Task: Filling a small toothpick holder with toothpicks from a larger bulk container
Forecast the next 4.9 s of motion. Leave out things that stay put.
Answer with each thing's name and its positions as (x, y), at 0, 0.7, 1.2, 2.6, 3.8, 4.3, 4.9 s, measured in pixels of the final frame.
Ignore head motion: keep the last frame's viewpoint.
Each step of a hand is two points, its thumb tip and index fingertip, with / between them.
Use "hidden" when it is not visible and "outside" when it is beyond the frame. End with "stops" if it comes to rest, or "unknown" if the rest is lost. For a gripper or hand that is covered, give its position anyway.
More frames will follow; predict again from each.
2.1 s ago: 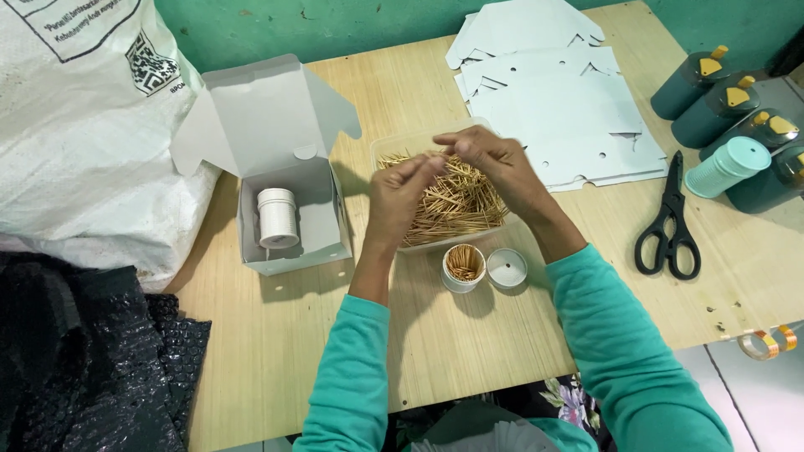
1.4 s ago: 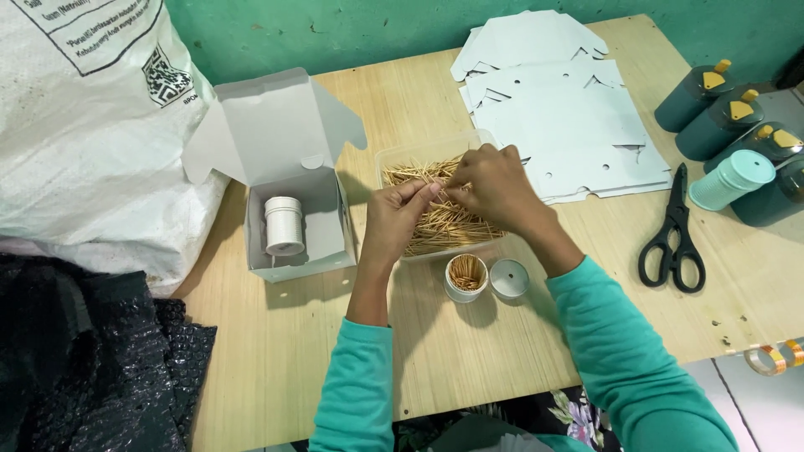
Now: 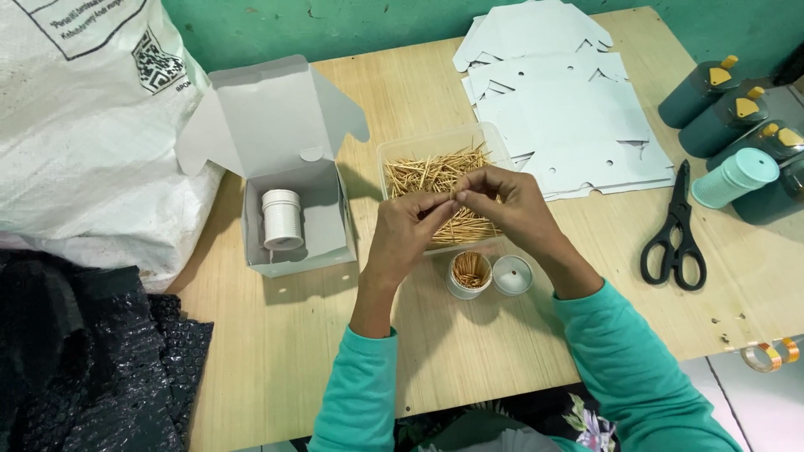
small bunch of toothpicks: (454, 196) (458, 197) (462, 206) (464, 267) hidden hidden hidden
small bunch of toothpicks: hidden hidden hidden hidden (466, 174) (455, 185) (464, 192)
left hand: (461, 207)/(464, 198) (462, 211)/(467, 206) (473, 220)/(476, 212) (464, 270)/(464, 256) (431, 183)/(434, 167) (454, 189)/(453, 180) (469, 197)/(473, 189)
right hand: (458, 198)/(453, 191) (468, 187)/(459, 158) (467, 200)/(455, 184) (475, 270)/(470, 268) (466, 176)/(464, 179) (455, 195)/(451, 193) (464, 189)/(465, 182)

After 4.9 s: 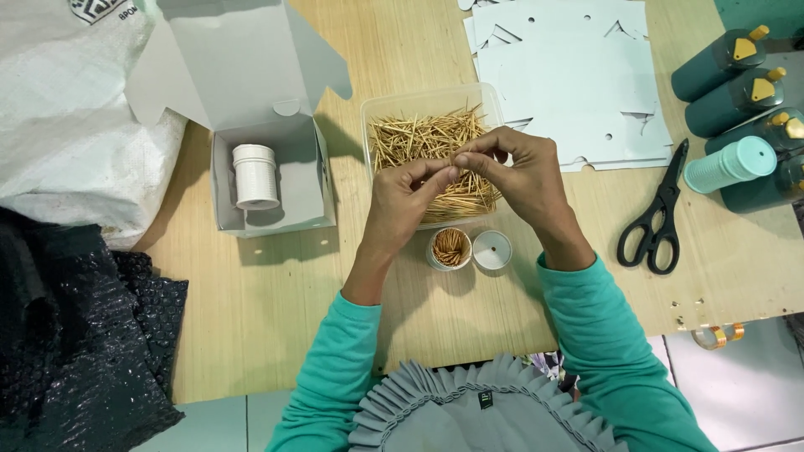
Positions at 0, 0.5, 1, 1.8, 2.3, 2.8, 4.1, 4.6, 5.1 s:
small bunch of toothpicks: (452, 162) (443, 158) (444, 163) (463, 216) hidden hidden hidden hidden hidden
left hand: (457, 168)/(462, 159) (448, 165)/(454, 157) (455, 170)/(457, 162) (476, 224)/(474, 217) (433, 229)/(436, 211) (432, 165)/(434, 156) (446, 149)/(451, 147) (442, 153)/(443, 149) (447, 154)/(442, 150)
right hand: (453, 159)/(455, 150) (470, 138)/(468, 142) (443, 163)/(442, 151) (467, 215)/(467, 203) (472, 229)/(469, 224) (453, 143)/(458, 141) (453, 153)/(453, 138) (448, 161)/(449, 144) (446, 163)/(446, 157)

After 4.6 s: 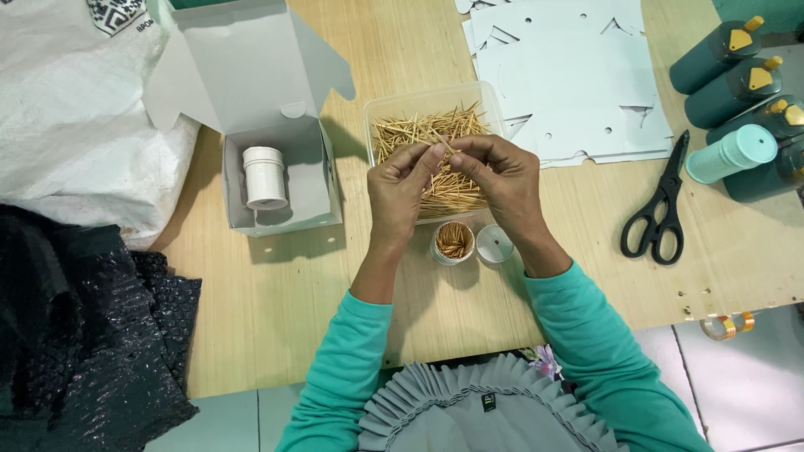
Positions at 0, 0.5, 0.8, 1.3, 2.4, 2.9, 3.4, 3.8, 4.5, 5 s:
small bunch of toothpicks: (445, 144) (445, 151) (445, 148) (452, 170) hidden hidden hidden hidden hidden hidden
small bunch of toothpicks: hidden hidden hidden hidden hidden hidden (467, 138) (455, 144) (456, 145) (458, 157)
left hand: (441, 149)/(442, 145) (445, 150)/(441, 146) (450, 156)/(446, 149) (457, 184)/(455, 172) (429, 203)/(436, 199) (425, 182)/(427, 182) (412, 144)/(418, 131) (450, 144)/(454, 133) (458, 141)/(458, 140) (467, 156)/(466, 155)
right hand: (446, 157)/(447, 141) (445, 159)/(445, 154) (444, 165)/(443, 164) (462, 157)/(441, 134) (470, 204)/(465, 201) (446, 169)/(452, 173) (468, 138)/(469, 140) (460, 141)/(455, 142) (459, 152)/(457, 143) (454, 167)/(451, 165)

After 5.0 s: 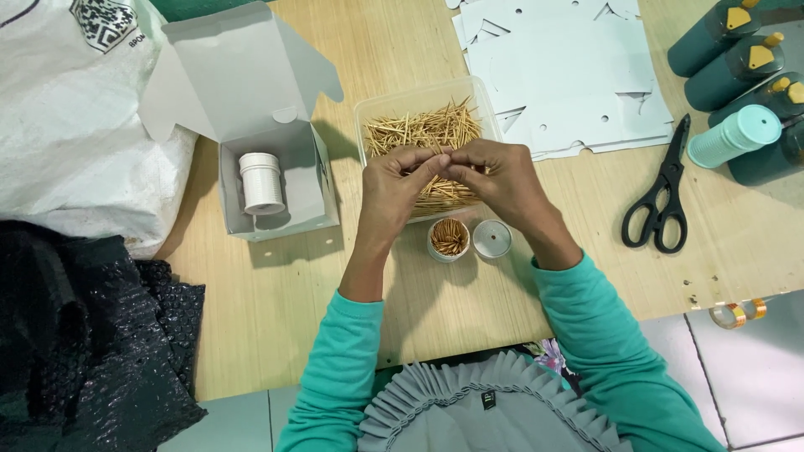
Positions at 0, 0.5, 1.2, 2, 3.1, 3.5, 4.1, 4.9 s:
small bunch of toothpicks: (445, 156) (434, 157) (441, 225) hidden hidden hidden hidden hidden
small bunch of toothpicks: hidden hidden hidden hidden (437, 143) (426, 155) (408, 150) (432, 195)
left hand: (453, 154)/(452, 153) (441, 163)/(445, 153) (446, 233)/(450, 228) (405, 173)/(414, 162) (442, 162)/(432, 137) (431, 165)/(433, 160) (413, 153)/(415, 148) (442, 210)/(445, 206)
right hand: (442, 166)/(439, 164) (455, 156)/(420, 145) (446, 216)/(434, 217) (437, 192)/(428, 180) (439, 139)/(441, 156) (427, 146)/(422, 141) (439, 165)/(433, 163) (432, 189)/(425, 183)

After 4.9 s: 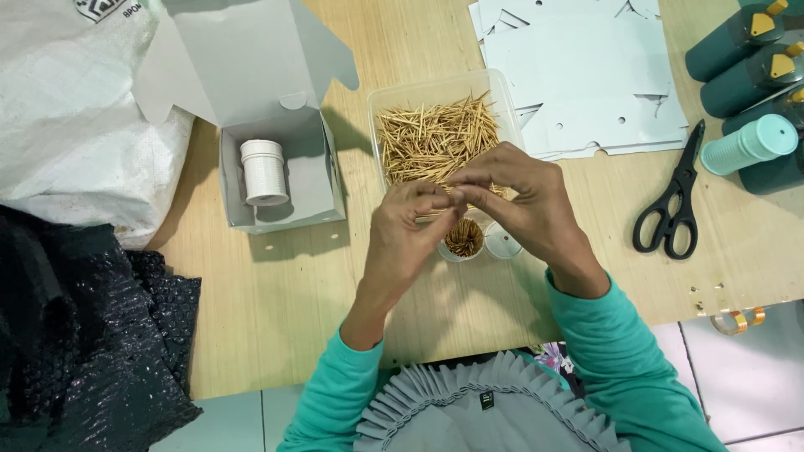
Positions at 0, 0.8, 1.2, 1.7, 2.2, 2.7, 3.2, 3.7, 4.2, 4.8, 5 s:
small bunch of toothpicks: hidden hidden hidden (451, 128) (457, 150) (458, 142) (459, 159) (457, 160) (469, 224) hidden hidden
left hand: (461, 211)/(464, 207) (431, 206)/(431, 202) (423, 171)/(422, 170) (409, 146)/(418, 138) (459, 155)/(461, 154) (456, 159)/(459, 157) (460, 160)/(463, 157) (461, 166)/(463, 164) (468, 234)/(471, 224) (419, 186)/(426, 178) (412, 182)/(417, 175)
right hand: (454, 189)/(447, 182) (470, 208)/(471, 206) (437, 159)/(433, 157) (454, 119)/(452, 122) (453, 146)/(450, 144) (461, 144)/(455, 127) (467, 134)/(459, 97) (459, 153)/(443, 136) (474, 220)/(472, 218) (456, 192)/(450, 186) (443, 201)/(436, 185)

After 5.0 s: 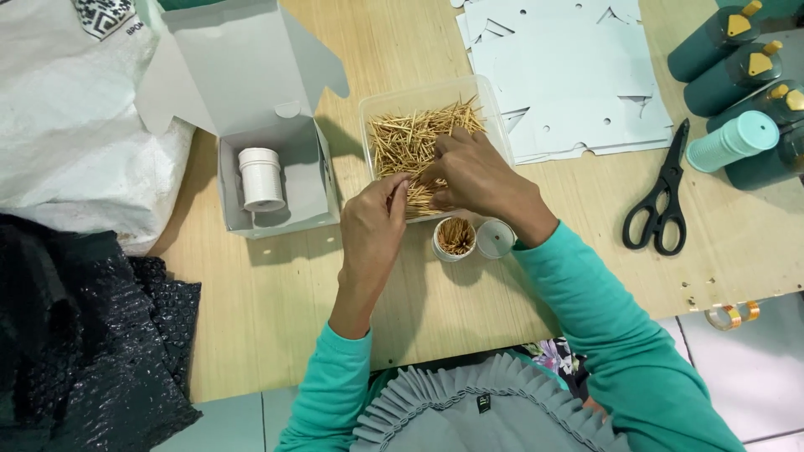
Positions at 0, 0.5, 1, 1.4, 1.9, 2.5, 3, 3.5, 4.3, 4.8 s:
left hand: (401, 183)/(406, 177) (406, 166)/(405, 154) (409, 155)/(411, 145) (407, 152)/(409, 141) (438, 149)/(439, 135) (449, 147)/(454, 143) (447, 149)/(451, 138) (438, 144)/(448, 135) (453, 167)/(464, 160) (449, 170)/(452, 161)
right hand: (434, 202)/(427, 186) (438, 163)/(441, 161) (425, 201)/(434, 186) (436, 148)/(438, 153) (445, 130)/(441, 126) (454, 125)/(448, 122) (462, 122)/(459, 128) (467, 123)/(469, 133) (448, 146)/(447, 145) (442, 152)/(444, 151)

